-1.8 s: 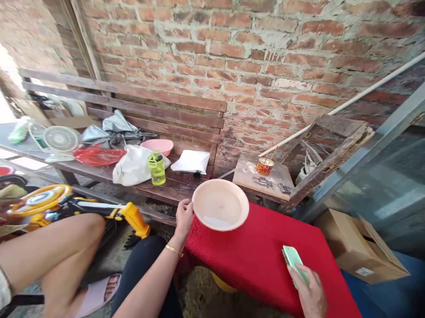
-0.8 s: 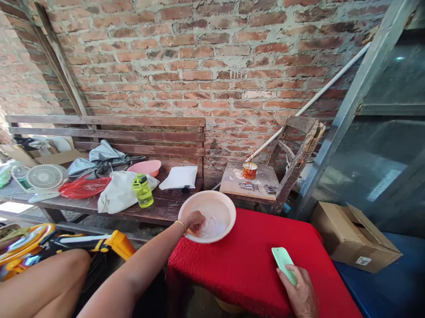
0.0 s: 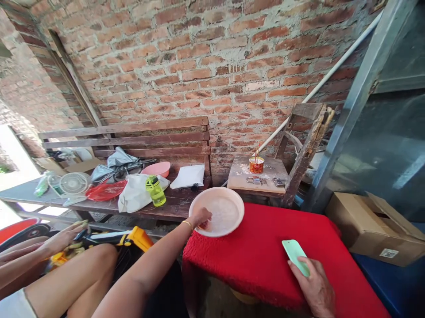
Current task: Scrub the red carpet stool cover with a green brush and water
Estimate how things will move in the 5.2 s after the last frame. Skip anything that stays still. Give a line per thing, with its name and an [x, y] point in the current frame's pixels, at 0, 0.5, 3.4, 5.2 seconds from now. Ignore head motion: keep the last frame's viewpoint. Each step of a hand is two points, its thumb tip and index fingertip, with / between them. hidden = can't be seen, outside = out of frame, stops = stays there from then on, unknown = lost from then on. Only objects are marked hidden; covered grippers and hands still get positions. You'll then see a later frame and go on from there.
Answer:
light green scrub brush: [296, 256] [296, 257] [294, 256] [305, 259]
left hand: [220, 215]/[216, 220] [298, 189]/[299, 198] [296, 217]/[291, 225] [234, 253]/[237, 248]
right hand: [290, 262]/[296, 259] [291, 261]/[296, 260] [291, 260]/[295, 259] [295, 264]/[304, 265]

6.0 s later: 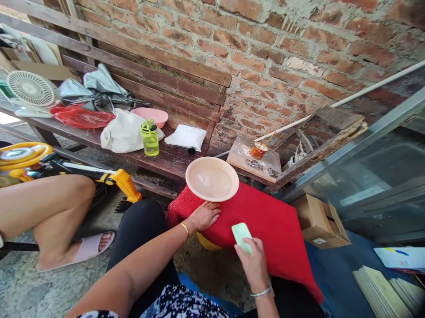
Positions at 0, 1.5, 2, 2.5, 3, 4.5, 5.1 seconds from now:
light green scrub brush: [242, 238] [237, 231] [265, 233] [255, 226] [245, 219] [263, 220] [236, 213]
right hand: [241, 244]/[245, 241] [235, 237]/[238, 233] [260, 240]/[265, 238] unknown

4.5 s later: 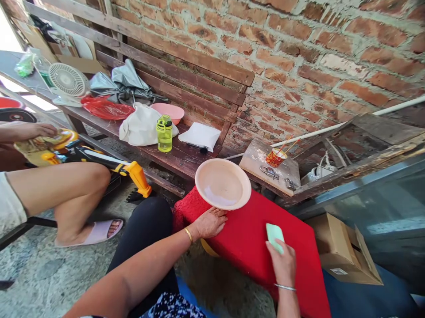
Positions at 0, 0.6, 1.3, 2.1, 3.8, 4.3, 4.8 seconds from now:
light green scrub brush: [275, 238] [245, 224] [243, 220] [251, 218] [292, 234] [252, 207] [267, 207]
right hand: [269, 242]/[273, 241] [243, 232]/[247, 227] [242, 227]/[246, 221] [248, 224]/[252, 221] [286, 231]/[289, 236] [248, 213]/[251, 210] [262, 208]/[266, 210]

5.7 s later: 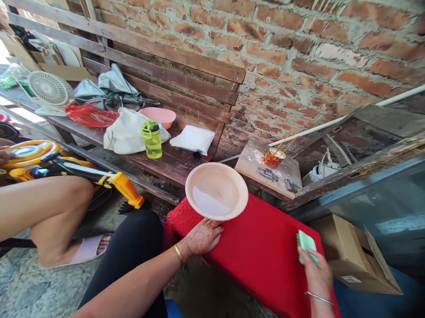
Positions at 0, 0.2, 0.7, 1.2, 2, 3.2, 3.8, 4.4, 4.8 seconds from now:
light green scrub brush: [307, 246] [252, 227] [325, 282] [259, 254] [317, 288] [296, 254] [240, 251] [268, 254] [282, 260]
right hand: [301, 245]/[304, 249] [248, 235]/[251, 231] [317, 281]/[319, 282] [257, 267]/[257, 257] [314, 298]/[313, 290] [293, 261]/[293, 256] [238, 260]/[239, 253] [264, 262]/[266, 254] [275, 266]/[278, 259]

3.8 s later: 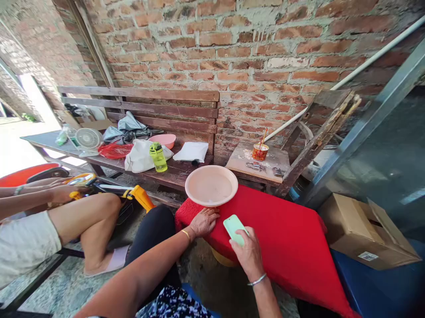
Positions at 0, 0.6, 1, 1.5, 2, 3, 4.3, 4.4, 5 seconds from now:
light green scrub brush: [235, 230] [260, 229] [273, 233] [278, 238] [274, 237] [233, 229] [235, 209] [234, 210] [223, 228]
left hand: [214, 220]/[221, 217] [215, 221]/[221, 217] [215, 221]/[221, 218] [215, 221]/[221, 217] [215, 221]/[221, 217] [215, 221]/[221, 218] [217, 229]/[217, 229] [216, 226]/[216, 227] [193, 209]/[194, 210]
right hand: [233, 236]/[235, 232] [256, 234]/[261, 232] [266, 237]/[272, 235] [272, 240]/[278, 238] [267, 240]/[273, 238] [231, 236]/[235, 233] [228, 207]/[237, 211] [226, 208]/[235, 211] [218, 235]/[225, 236]

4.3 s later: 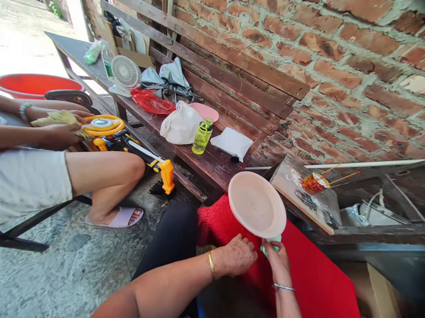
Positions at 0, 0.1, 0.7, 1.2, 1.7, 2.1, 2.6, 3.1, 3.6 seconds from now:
light green scrub brush: [272, 243] [271, 243] [259, 265] [263, 262] [280, 273] [287, 291] [276, 295] outside [294, 281]
left hand: [251, 261]/[248, 259] [249, 256]/[247, 255] [226, 221]/[225, 220] [228, 221]/[226, 219] [235, 232]/[235, 228] [240, 244]/[240, 241] [239, 274]/[255, 250] [238, 272]/[253, 250] [242, 257]/[245, 248]
right hand: [266, 238]/[271, 243] [261, 236]/[268, 242] [254, 273]/[259, 274] [258, 273]/[260, 270] [270, 278]/[274, 276] [281, 302]/[284, 300] [275, 313]/[276, 303] outside [286, 285]/[288, 280]

